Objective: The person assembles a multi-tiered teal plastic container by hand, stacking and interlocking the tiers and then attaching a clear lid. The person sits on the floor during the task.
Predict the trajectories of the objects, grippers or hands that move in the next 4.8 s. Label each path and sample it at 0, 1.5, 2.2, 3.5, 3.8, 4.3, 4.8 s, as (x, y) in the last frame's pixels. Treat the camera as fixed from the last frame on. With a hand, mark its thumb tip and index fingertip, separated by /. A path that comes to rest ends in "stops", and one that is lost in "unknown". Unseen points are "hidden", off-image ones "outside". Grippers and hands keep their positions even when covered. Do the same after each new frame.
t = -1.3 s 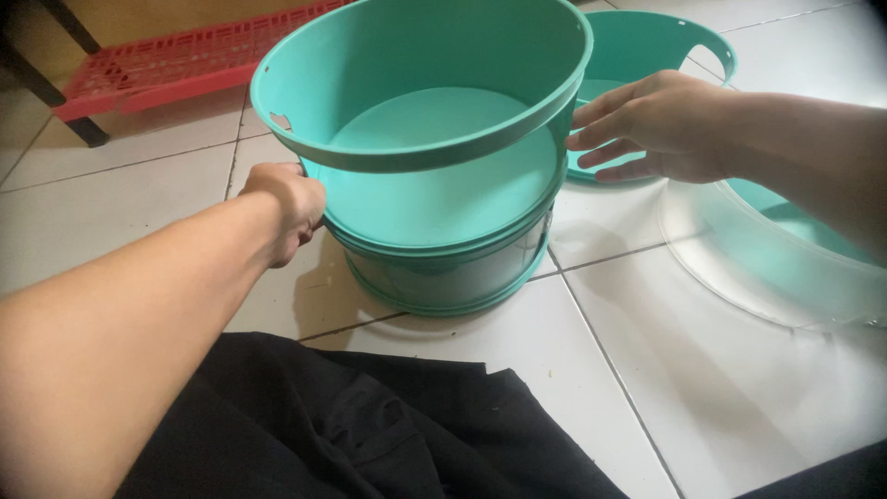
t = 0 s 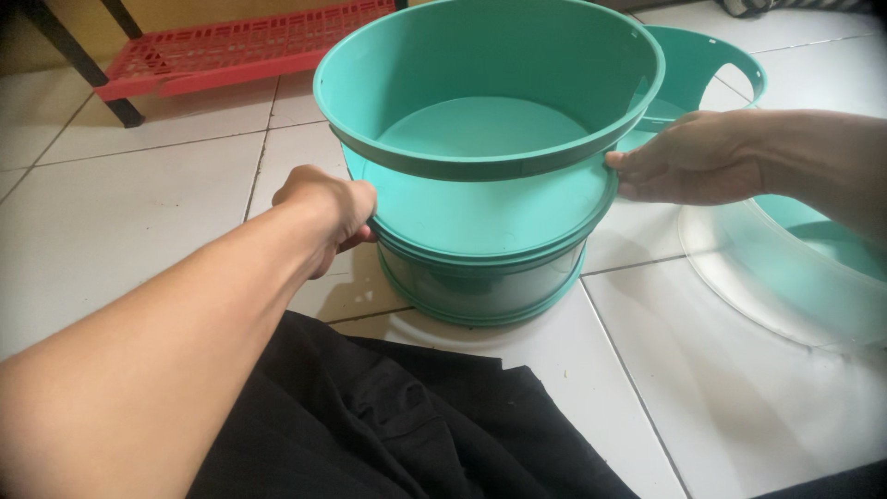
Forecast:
teal plastic tier with open front: (482, 136) (464, 135) (462, 136) (466, 134) (458, 136) stops
teal plastic tier with clear door: (480, 286) (475, 285) (475, 287) (463, 292) (492, 305) stops
left hand: (368, 206)/(366, 217) (335, 183)/(337, 198) (358, 201)/(338, 202) (351, 199)/(347, 210) (492, 207)/(472, 170) (575, 231)/(563, 217) (555, 259)/(541, 238)
right hand: (613, 157)/(600, 166) (598, 194)/(586, 204) (583, 189)/(574, 218) (517, 247)/(511, 267) (606, 227)/(588, 235) (594, 182)/(580, 194) (595, 190)/(577, 199)

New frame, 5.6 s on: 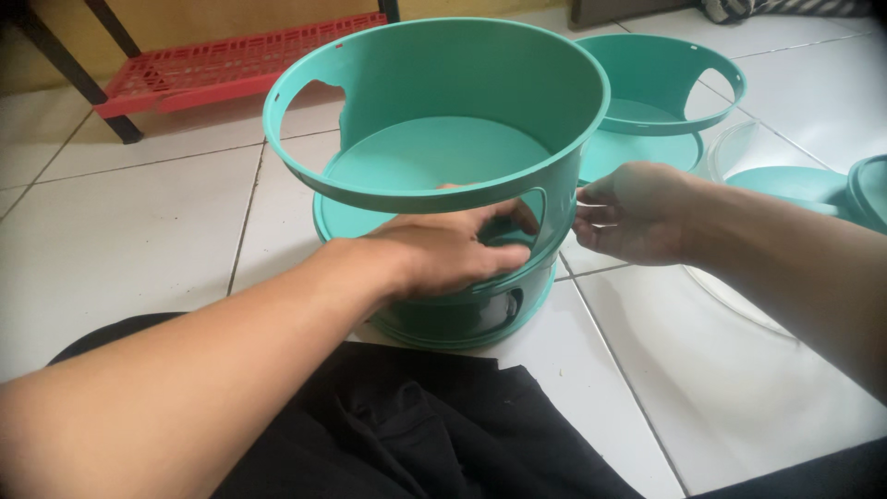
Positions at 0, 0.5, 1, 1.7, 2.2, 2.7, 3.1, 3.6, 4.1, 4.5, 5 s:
teal plastic tier with open front: (438, 150) (446, 147) (443, 148) (482, 124) (483, 127) (487, 130) (478, 128) (476, 128) (476, 127) (475, 125) (468, 136)
teal plastic tier with clear door: (455, 313) (455, 313) (455, 313) (469, 276) (461, 280) (444, 286) (429, 282) (436, 273) (445, 273) stops
left hand: (511, 259)/(520, 230) (483, 215)/(458, 169) (396, 203)/(400, 187) (399, 207)/(386, 222) (393, 201)/(386, 198) (389, 220)/(379, 240) (375, 210)/(366, 241) (379, 211)/(386, 252) (381, 212)/(393, 247) (382, 208)/(395, 240) (400, 215)/(418, 240)
right hand: (588, 190)/(569, 198) (587, 178)/(574, 179) (537, 243)/(552, 250) (597, 185)/(596, 168) (583, 184)/(585, 197) (523, 203)/(507, 189) (382, 209)/(402, 192) (375, 223)/(388, 190) (375, 219)/(398, 201) (379, 216)/(389, 192) (496, 236)/(496, 227)

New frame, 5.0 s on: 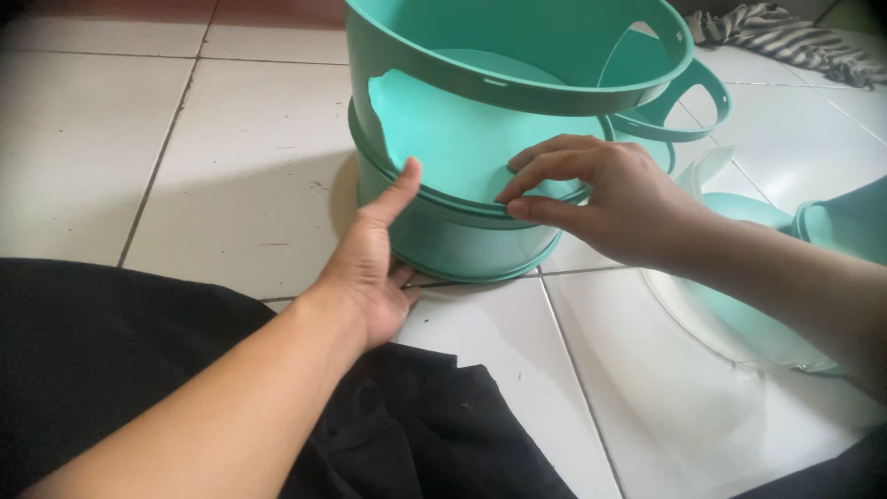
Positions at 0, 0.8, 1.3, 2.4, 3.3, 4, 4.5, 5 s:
teal plastic tier with open front: (502, 97) (509, 83) (508, 82) (526, 87) (532, 85) (535, 89) (518, 90) (514, 87)
teal plastic tier with clear door: (464, 245) (500, 247) (497, 250) (512, 257) (498, 252) (522, 257) (522, 257) (499, 251)
left hand: (412, 169)/(408, 205) (448, 184)/(385, 223) (436, 178)/(438, 184) (498, 203)/(494, 202) (523, 187)/(501, 182) (527, 203)/(509, 198) (457, 175)/(396, 163) (413, 166)/(405, 187)
right hand: (514, 214)/(511, 204) (596, 171)/(593, 153) (609, 191)/(591, 193) (609, 216)/(596, 209) (553, 230)/(546, 232) (617, 225)/(613, 208) (620, 181)/(607, 189) (623, 206)/(597, 193)

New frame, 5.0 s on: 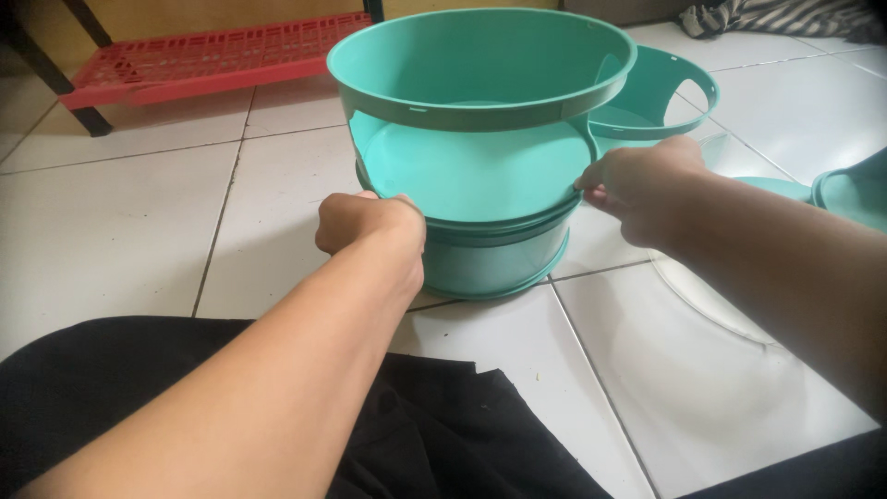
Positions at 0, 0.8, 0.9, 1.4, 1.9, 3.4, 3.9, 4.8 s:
teal plastic tier with clear door: (485, 263) (480, 260) (477, 261) (475, 262) (475, 262) (453, 267) stops
left hand: (398, 202)/(393, 220) (390, 201)/(372, 206) (391, 197)/(373, 202) (400, 199)/(387, 196) (399, 201)/(393, 192) (389, 210)/(399, 252) (387, 206)/(400, 244) (383, 204)/(395, 234)
right hand: (605, 205)/(580, 197) (584, 180)/(576, 183) (580, 176)/(574, 180) (583, 171)/(572, 177) (581, 171)/(569, 179) (406, 230)/(381, 182) (417, 227)/(381, 186) (474, 252)/(470, 231)

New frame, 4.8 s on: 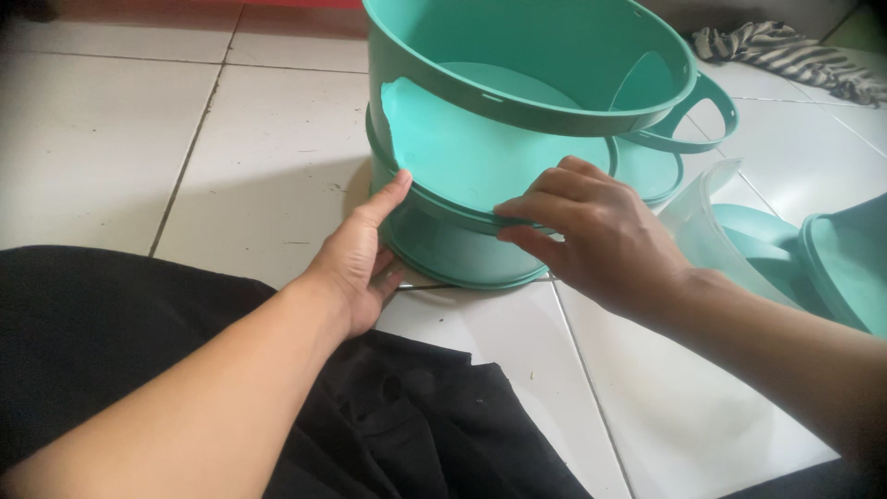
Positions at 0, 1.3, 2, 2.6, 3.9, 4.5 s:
teal plastic tier with open front: (516, 103) (515, 94) (504, 89) (526, 88) (526, 100) (566, 92)
teal plastic tier with clear door: (468, 252) (456, 264) (505, 259) (505, 259) (520, 263) (508, 262)
left hand: (408, 169)/(404, 202) (398, 174)/(351, 143) (513, 197)/(508, 168) (488, 250)/(482, 214) (483, 253)/(492, 230) (572, 219)/(587, 192)
right hand: (502, 240)/(502, 217) (500, 244)/(494, 247) (574, 182)/(565, 190) (577, 245)/(566, 236) (547, 242)/(552, 238) (684, 304)/(660, 315)

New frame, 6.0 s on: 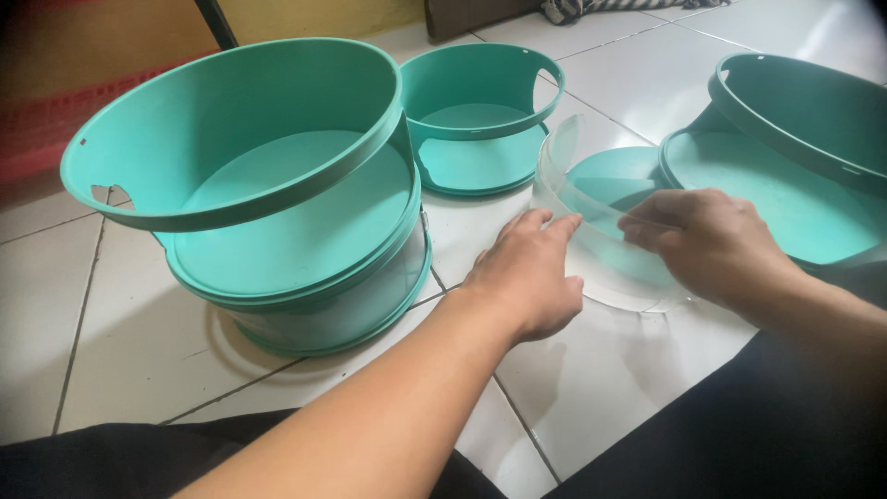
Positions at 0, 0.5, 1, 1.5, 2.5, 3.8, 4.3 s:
clear curved plastic lid: (603, 243) (672, 101) (461, 5) (222, 40) (278, 246) (302, 259) (323, 252)
left hand: (572, 287)/(569, 218) (620, 169)/(577, 163) outside (40, 40)/(54, 47) (218, 206)/(220, 195) (377, 184)/(380, 206) (382, 178)/(383, 145)
right hand: (631, 231)/(628, 223) (764, 113)/(755, 123) outside outside (334, 173)/(337, 161) (438, 169)/(431, 151) (421, 173)/(438, 169)

